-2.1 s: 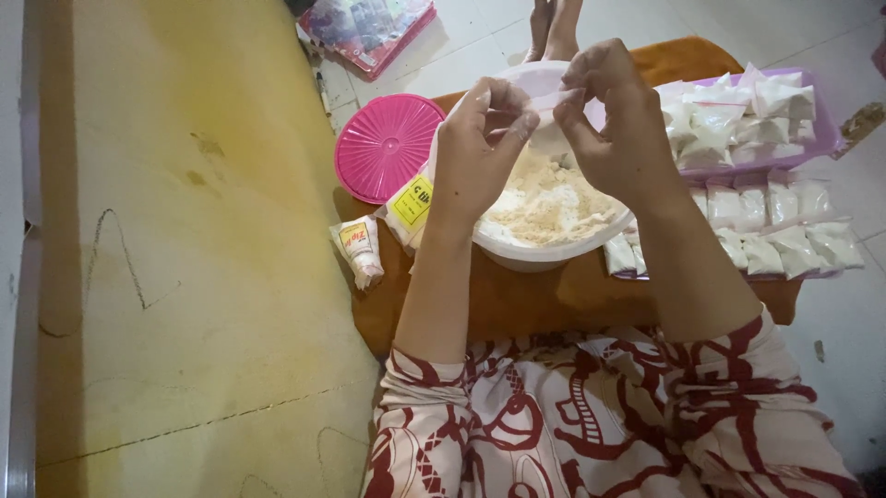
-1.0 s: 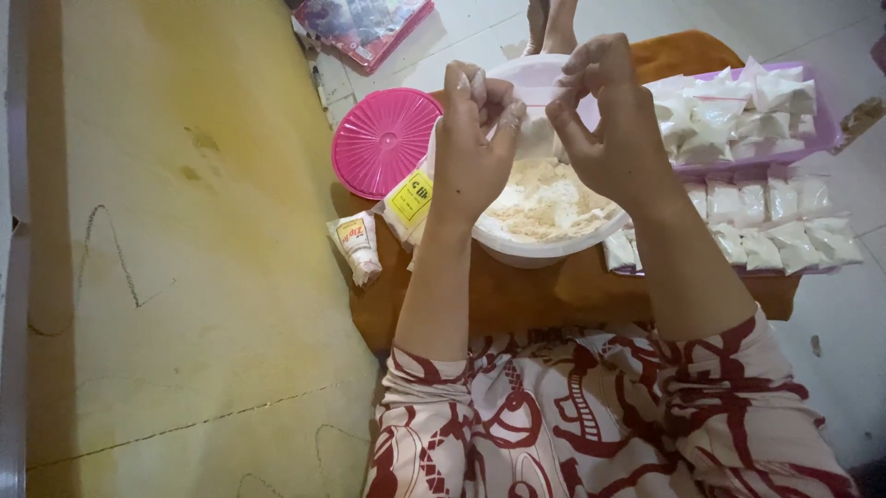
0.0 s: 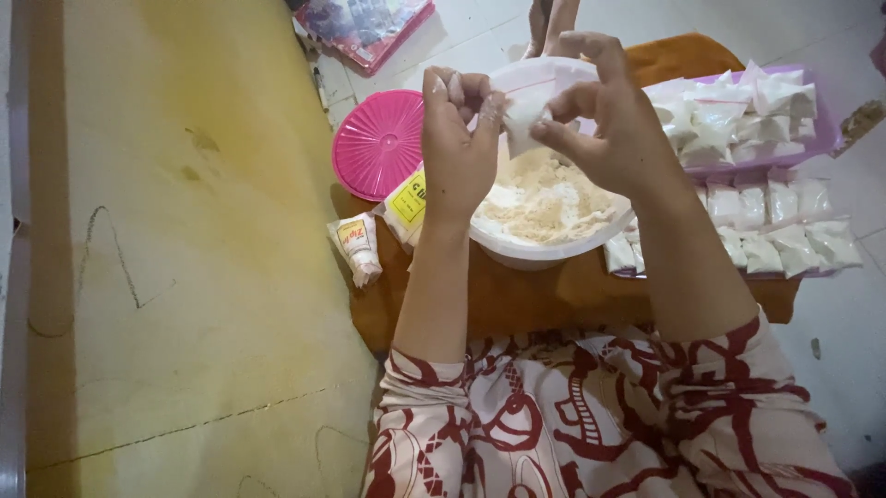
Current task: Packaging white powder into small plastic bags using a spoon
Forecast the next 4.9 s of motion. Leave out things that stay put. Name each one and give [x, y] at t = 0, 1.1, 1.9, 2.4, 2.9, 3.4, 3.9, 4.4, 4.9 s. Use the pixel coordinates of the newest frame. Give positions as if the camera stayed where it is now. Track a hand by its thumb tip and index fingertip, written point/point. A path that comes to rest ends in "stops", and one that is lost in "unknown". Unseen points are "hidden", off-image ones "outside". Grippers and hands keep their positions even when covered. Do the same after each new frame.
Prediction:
small plastic bag filled with white powder: [527, 118] [741, 113] [673, 221] hidden hidden hidden hidden hidden hidden
small clear zip bag: hidden hidden hidden hidden [142, 25] hidden hidden hidden [377, 197]
left hand: [501, 98]/[477, 85] [522, 114]/[469, 72] [536, 122]/[488, 81] [538, 114]/[488, 72] [515, 99]/[470, 66] [397, 202]/[380, 192] [451, 255]/[445, 231] [431, 253]/[435, 232] [381, 223]/[369, 199]
right hand: [534, 130]/[565, 40] [759, 108]/[790, 80] [666, 221]/[675, 218] [699, 146]/[718, 138] [538, 168]/[543, 142] [554, 171]/[558, 147] [555, 176]/[558, 142] [551, 179]/[556, 145] [548, 178]/[552, 147]

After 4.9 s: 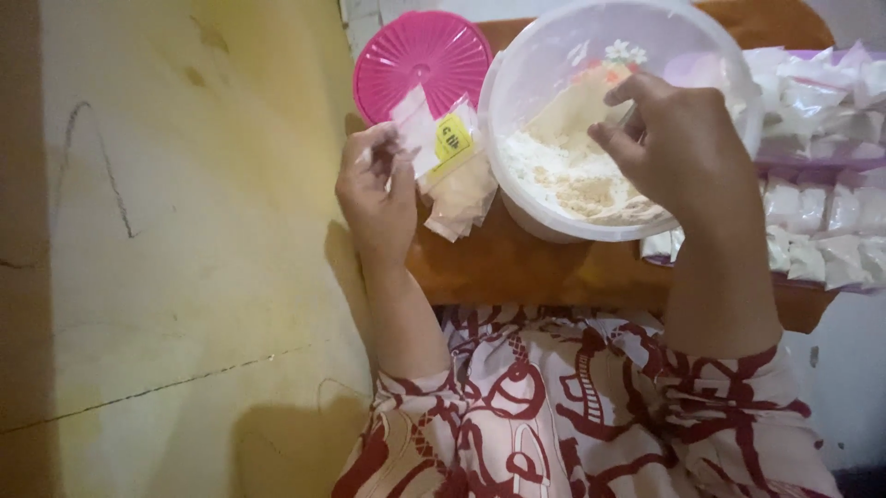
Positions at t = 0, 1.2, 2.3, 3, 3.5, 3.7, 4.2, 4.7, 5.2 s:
small clear zip bag: [414, 127] [651, 90] [624, 98] [634, 86] [670, 60] [682, 72] [650, 85] [639, 99] [644, 99]
left hand: [409, 159]/[400, 129] [592, 87]/[578, 70] [586, 90]/[572, 68] [595, 96]/[570, 52] [665, 137]/[635, 31] [667, 115]/[645, 21] [635, 132]/[595, 68] [638, 130]/[597, 74] [640, 128]/[604, 74]
right hand: [604, 131]/[616, 95] [666, 69]/[689, 50] [618, 100]/[614, 76] [639, 90]/[644, 99] [703, 79]/[652, 94] [703, 87]/[640, 93] [700, 91]/[634, 110] [651, 113]/[602, 122] [666, 102]/[617, 136]

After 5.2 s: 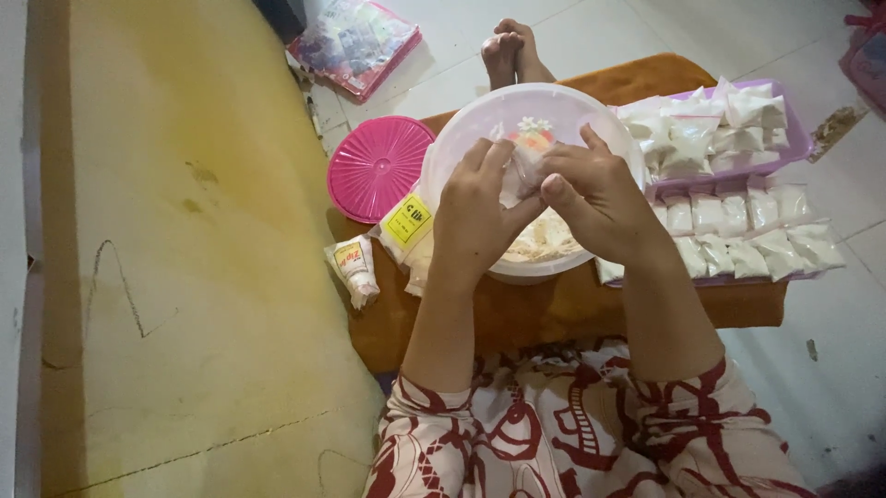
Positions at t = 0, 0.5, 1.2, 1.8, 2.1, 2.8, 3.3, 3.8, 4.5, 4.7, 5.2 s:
small clear zip bag: [522, 173] [454, 164] [448, 168] [451, 172] [451, 173] [445, 173] stops
long metal spoon: hidden [552, 160] hidden hidden [536, 164] [572, 171] [562, 213] [525, 182] [510, 209] [539, 174] [518, 172]
left hand: [551, 188]/[513, 150] [496, 157]/[469, 143] [491, 156]/[464, 154] [487, 172]/[460, 160] [487, 173]/[459, 160] [481, 171]/[454, 163] [477, 174]/[451, 164] [478, 174]/[450, 163] [478, 171]/[449, 155] stops
right hand: [550, 169]/[531, 197] [547, 168]/[565, 113] [541, 166]/[536, 166] [533, 150]/[545, 150] [551, 145]/[558, 152] [591, 156]/[590, 152] [569, 196]/[566, 202] [547, 156]/[540, 149] [529, 195]/[522, 193] [555, 157]/[556, 162] [547, 162]/[539, 156]

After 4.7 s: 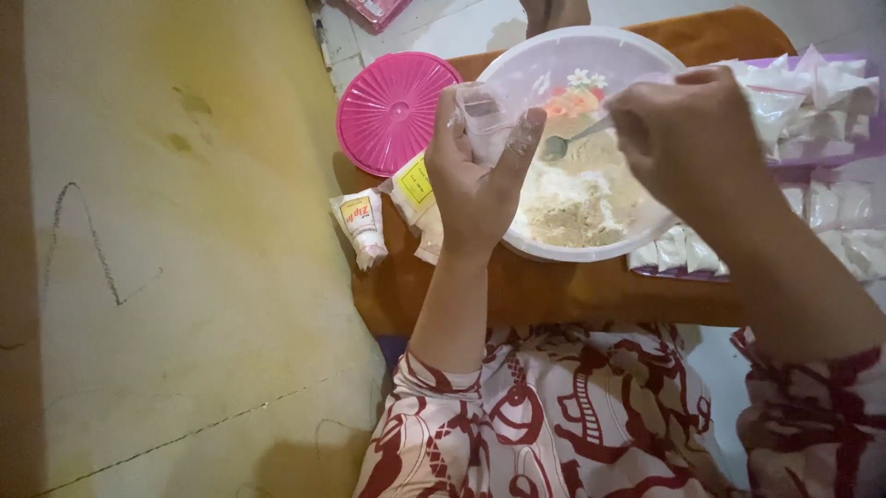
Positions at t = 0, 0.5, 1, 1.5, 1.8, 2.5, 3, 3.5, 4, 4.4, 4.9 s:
small clear zip bag: [487, 122] [490, 119] [496, 122] [495, 119] [494, 118] [534, 121] [565, 122] [559, 119] [545, 109] [535, 108] [526, 115]
long metal spoon: [595, 129] [568, 124] [577, 107] [574, 94] [580, 84] [729, 21] [749, 56] [687, 124] [749, 92] [591, 75] [587, 94]
left hand: [537, 118]/[502, 99] [543, 119]/[504, 93] [547, 122]/[511, 103] [548, 118]/[511, 100] [545, 116]/[511, 95] [576, 125]/[525, 90] [605, 141]/[543, 85] [605, 137]/[539, 85] [589, 119]/[528, 89] [584, 122]/[536, 79] [570, 124]/[542, 88]
right hand: [619, 109]/[619, 115] [605, 114]/[596, 106] [601, 86]/[606, 81] [597, 82]/[600, 63] [608, 60]/[602, 62] outside outside [746, 126]/[752, 149] [845, 67]/[852, 47] [625, 56]/[627, 42] [617, 74]/[614, 73]

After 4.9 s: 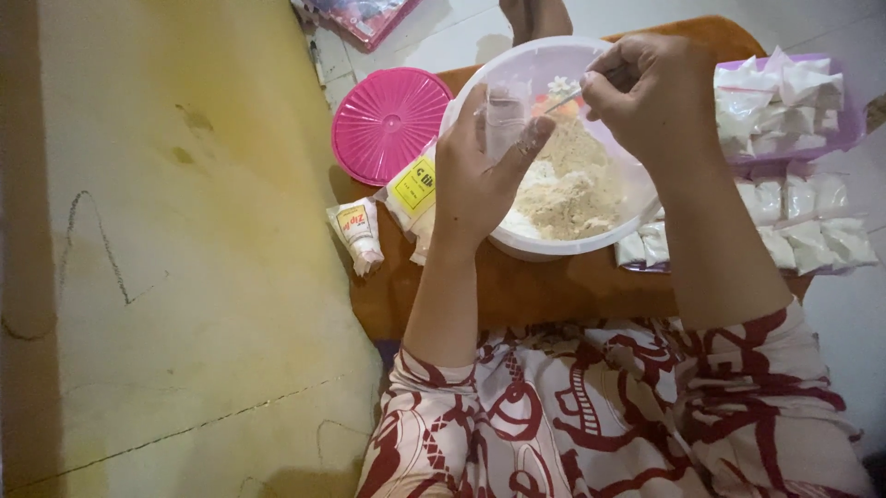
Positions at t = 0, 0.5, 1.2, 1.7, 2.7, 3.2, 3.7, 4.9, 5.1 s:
small clear zip bag: [507, 120] [505, 120] [507, 116] [507, 121] [556, 142] [547, 134] [499, 110] stops
long metal spoon: [566, 100] [568, 114] [559, 107] [589, 94] [710, 81] [660, 141] [614, 105] [583, 111] [584, 107]
left hand: [548, 127]/[521, 94] [548, 130]/[516, 93] [552, 127]/[518, 89] [553, 129]/[519, 97] [588, 163]/[535, 112] [589, 151]/[524, 101] [540, 118]/[512, 86] [544, 123]/[511, 80] [544, 125]/[509, 81]
right hand: [594, 80]/[591, 79] [585, 93]/[586, 92] [574, 95]/[574, 83] [629, 69]/[623, 61] [858, 52]/[846, 34] [731, 156]/[737, 181] [674, 62]/[665, 50] [613, 79]/[611, 82] [615, 74]/[614, 77]

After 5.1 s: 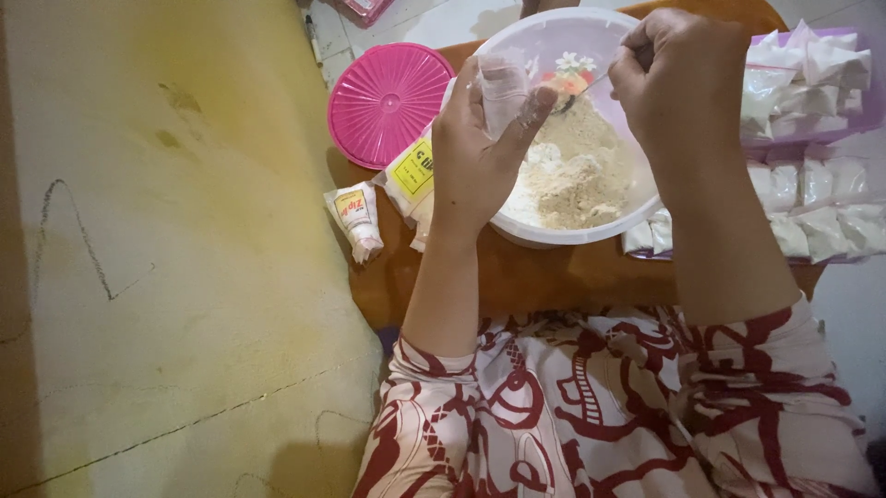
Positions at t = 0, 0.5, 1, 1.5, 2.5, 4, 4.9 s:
small clear zip bag: [505, 93] [503, 90] [504, 97] [556, 113] [524, 101] [512, 92] [513, 92]
long metal spoon: [592, 86] [596, 75] [618, 49] [737, 29] [750, 26] [600, 97] [602, 86]
left hand: [550, 103]/[514, 57] [551, 101]/[519, 59] [552, 101]/[514, 59] [590, 133]/[532, 85] [571, 109]/[532, 85] [559, 104]/[522, 60] [558, 104]/[522, 59]
right hand: [625, 50]/[624, 53] [628, 47]/[632, 45] [681, 18]/[684, 18] outside [870, 59]/[861, 40] [632, 62]/[639, 75] [636, 67]/[642, 74]

